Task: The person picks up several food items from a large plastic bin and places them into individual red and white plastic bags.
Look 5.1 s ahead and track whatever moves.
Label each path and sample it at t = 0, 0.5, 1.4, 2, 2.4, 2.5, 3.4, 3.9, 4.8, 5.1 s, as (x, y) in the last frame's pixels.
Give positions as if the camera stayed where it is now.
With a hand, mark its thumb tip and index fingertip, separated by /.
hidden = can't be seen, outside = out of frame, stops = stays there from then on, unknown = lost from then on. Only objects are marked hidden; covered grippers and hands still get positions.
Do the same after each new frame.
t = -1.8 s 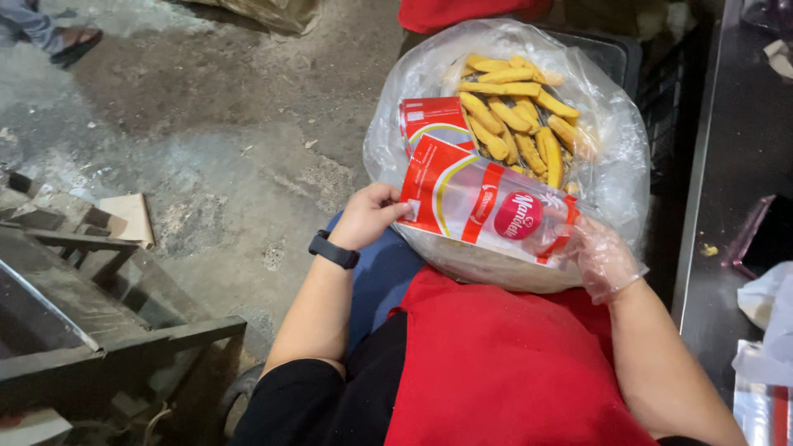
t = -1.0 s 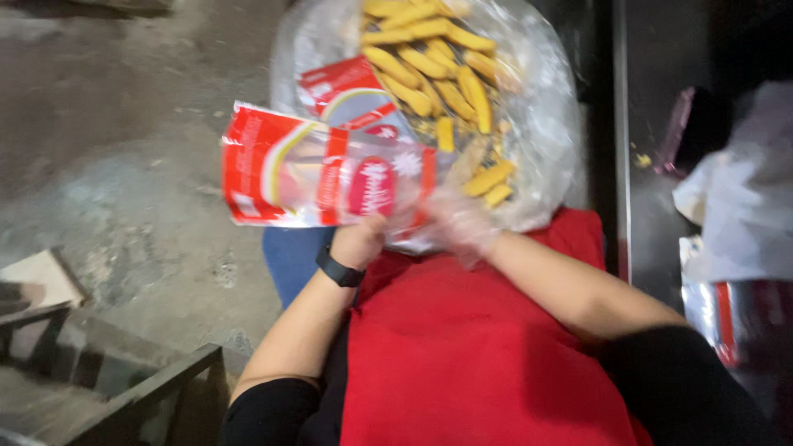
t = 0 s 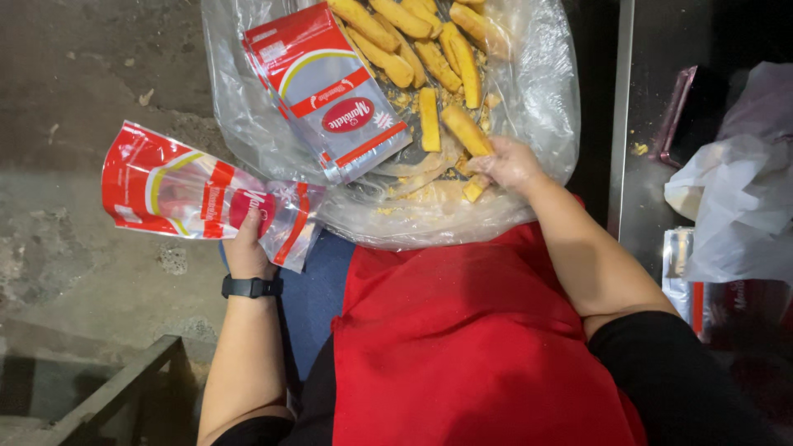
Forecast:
red and clear plastic pouch: (211, 196) (214, 194) (218, 197) (226, 197) (232, 194) (230, 193) (228, 192) (230, 195) (227, 194) (222, 191)
bunch of yellow biscuit sticks: (467, 131) (448, 130) (432, 111) (470, 125) stops
left hand: (256, 210)/(244, 191) (257, 209)/(246, 188) (262, 211)/(250, 193) (270, 212)/(258, 194) (275, 209)/(264, 193) (275, 210)/(263, 193) (277, 209)/(264, 192) (277, 211)/(265, 193) (275, 209)/(259, 191) (272, 208)/(257, 190)
right hand: (474, 166)/(471, 149) (471, 149)/(462, 141) (427, 139)/(443, 90) (473, 84)/(479, 71) (456, 62)/(471, 13) (461, 59)/(477, 7) (472, 140)/(499, 116) (476, 130)/(490, 106) (449, 123)/(467, 90) (456, 119)/(462, 93)

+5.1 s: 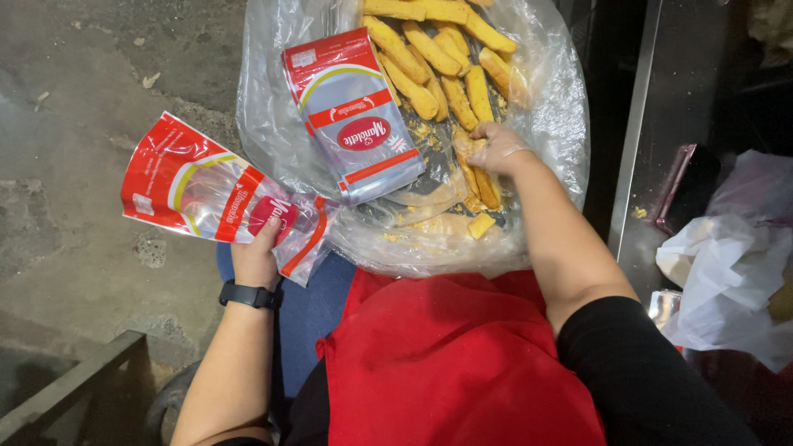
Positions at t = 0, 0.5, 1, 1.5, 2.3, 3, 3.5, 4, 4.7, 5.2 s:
red and clear plastic pouch: (227, 196) (228, 195) (243, 192) (305, 221) (269, 241) (307, 212) (315, 232) (309, 236) (354, 235) (387, 250)
bunch of yellow biscuit sticks: (478, 171) (470, 193) (452, 186) (488, 240) (502, 259) (433, 291) (432, 246) (391, 261) (349, 249) (375, 263)
left hand: (275, 220)/(262, 199) (275, 219)/(263, 198) (257, 195)/(275, 173) (346, 223)/(360, 187) (326, 267)/(352, 229) (321, 254)/(365, 217) (404, 323)/(395, 261) (390, 299)/(394, 255) (439, 293)/(448, 265) (366, 286)/(356, 231)
right hand: (467, 160)/(476, 136) (443, 155)/(454, 142) (463, 172)/(474, 142) (505, 254)/(558, 227) (522, 272)/(578, 248) (467, 335)/(490, 310) (489, 277)/(481, 230) (463, 303)/(456, 253) (453, 300)/(438, 267) (454, 308)/(452, 270)

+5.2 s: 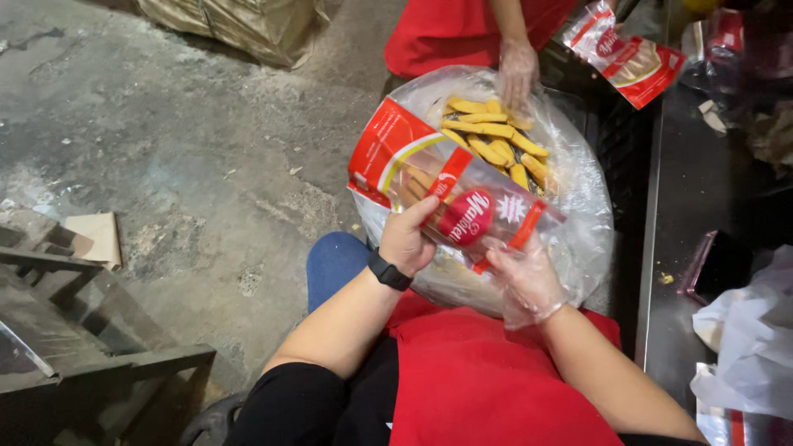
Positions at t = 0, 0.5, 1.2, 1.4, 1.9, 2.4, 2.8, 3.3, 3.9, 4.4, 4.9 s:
red and clear plastic pouch: (446, 192) (436, 181) (359, 203) (361, 217) (374, 210) (374, 204) (374, 210) (374, 207) (374, 207) (354, 198) (407, 176)
bunch of yellow biscuit sticks: (436, 204) (412, 184) (343, 200) (349, 211) (362, 205) (361, 202) (360, 206) (361, 203) (358, 203) (336, 197) (386, 176)
bunch of yellow biscuit sticks: hidden hidden (483, 145) (479, 145) (484, 161) (515, 207) (502, 202) (499, 214) (502, 216) (502, 216) (492, 226)
left hand: (432, 200)/(431, 173) (433, 209)/(438, 180) (345, 215)/(363, 198) (347, 219)/(360, 207) (359, 210)/(369, 200) (361, 205)/(369, 196) (362, 207)/(369, 199) (363, 207)/(370, 199) (361, 207)/(369, 199) (342, 194)/(358, 188) (388, 179)/(404, 165)
right hand: (486, 253)/(487, 229) (473, 248)/(463, 231) (465, 231)/(462, 220) (487, 182)/(491, 182) (486, 191)/(508, 170) (537, 234)/(541, 215) (505, 230)/(527, 205) (501, 240)/(517, 217) (503, 232)/(517, 217) (501, 242)/(518, 218) (504, 252)/(503, 219)

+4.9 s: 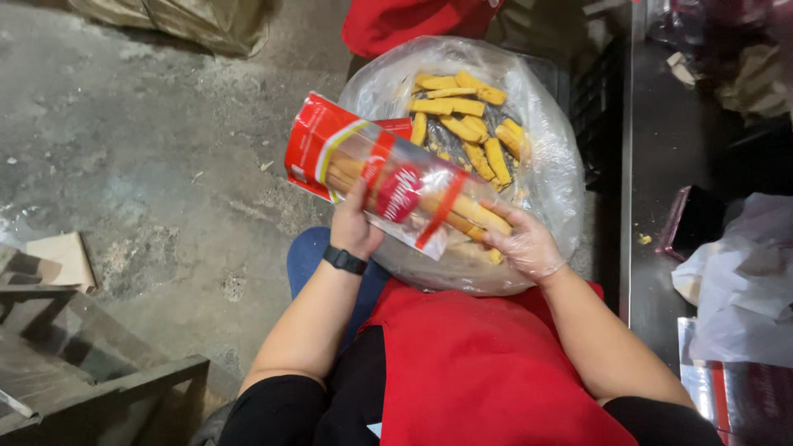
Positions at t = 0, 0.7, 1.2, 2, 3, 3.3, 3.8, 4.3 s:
red and clear plastic pouch: (378, 173) (427, 184) (421, 184) (422, 190) (431, 188) (428, 188) (459, 214) (439, 243)
bunch of yellow biscuit sticks: (357, 176) (407, 202) (395, 197) (399, 203) (408, 197) (406, 201) (435, 206) hidden
bunch of yellow biscuit sticks: (468, 216) (466, 194) (443, 181) (429, 185) (438, 169) (437, 174) (464, 201) hidden
left hand: (359, 180)/(374, 162) (429, 224)/(425, 189) (412, 213)/(410, 177) (413, 215)/(411, 178) (422, 218)/(420, 184) (422, 222)/(423, 188) (434, 255)/(427, 256) (422, 262)/(419, 245)
right hand: (484, 239)/(480, 205) (516, 215)/(508, 189) (549, 229)/(514, 202) (497, 240)/(479, 204) (543, 215)/(503, 206) (525, 230)/(489, 221) (518, 215)/(488, 216) (510, 235)/(507, 215)

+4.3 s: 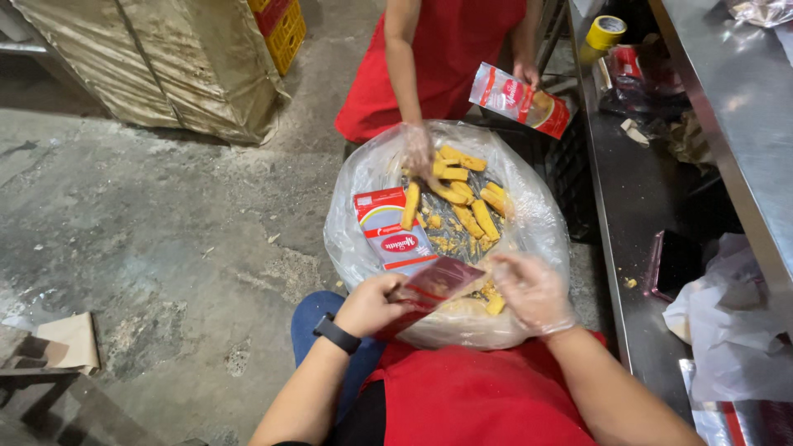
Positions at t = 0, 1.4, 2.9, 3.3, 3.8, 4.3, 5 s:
red and clear plastic pouch: (428, 291) (431, 319) (435, 327) (420, 322) (406, 310) (677, 151) hidden
left hand: (413, 311)/(410, 295) (407, 308)/(412, 301) (433, 316)/(433, 317) (403, 298)/(405, 297) (376, 279)/(380, 278) (423, 282)/(421, 262) (400, 291)/(399, 285)
right hand: (490, 279)/(486, 262) (464, 329)/(459, 319) (438, 325)/(444, 321) (439, 323)/(442, 321) (440, 325)/(450, 328) (731, 228)/(715, 191) (506, 296)/(507, 292)

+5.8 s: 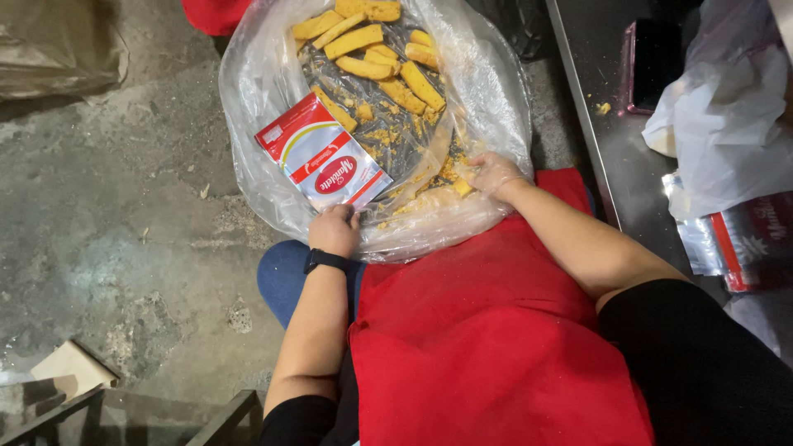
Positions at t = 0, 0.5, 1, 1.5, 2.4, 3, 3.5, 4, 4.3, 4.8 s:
small broken biscuit piece: (462, 187) (468, 191) (465, 194) (471, 206) (573, 388) hidden hidden hidden hidden hidden
red and clear plastic pouch: (322, 156) (322, 156) (322, 156) (322, 156) (320, 170) (336, 170) (348, 248) (339, 246) (335, 253) (354, 218)
left hand: (356, 214)/(349, 208) (356, 216)/(349, 212) (361, 216)/(351, 218) (359, 216)/(350, 217) (346, 219)/(341, 222) (309, 200)/(309, 206) (413, 251)/(407, 245) (400, 233)/(402, 237) (405, 233)/(400, 238) (403, 237)/(391, 247)
right hand: (469, 181)/(471, 168) (482, 186)/(481, 184) (477, 183)/(475, 179) (480, 180)/(484, 177) (539, 240)/(524, 213) outside (387, 233)/(391, 234) (404, 239)/(404, 233) (408, 233)/(415, 229) (422, 178)/(433, 182)

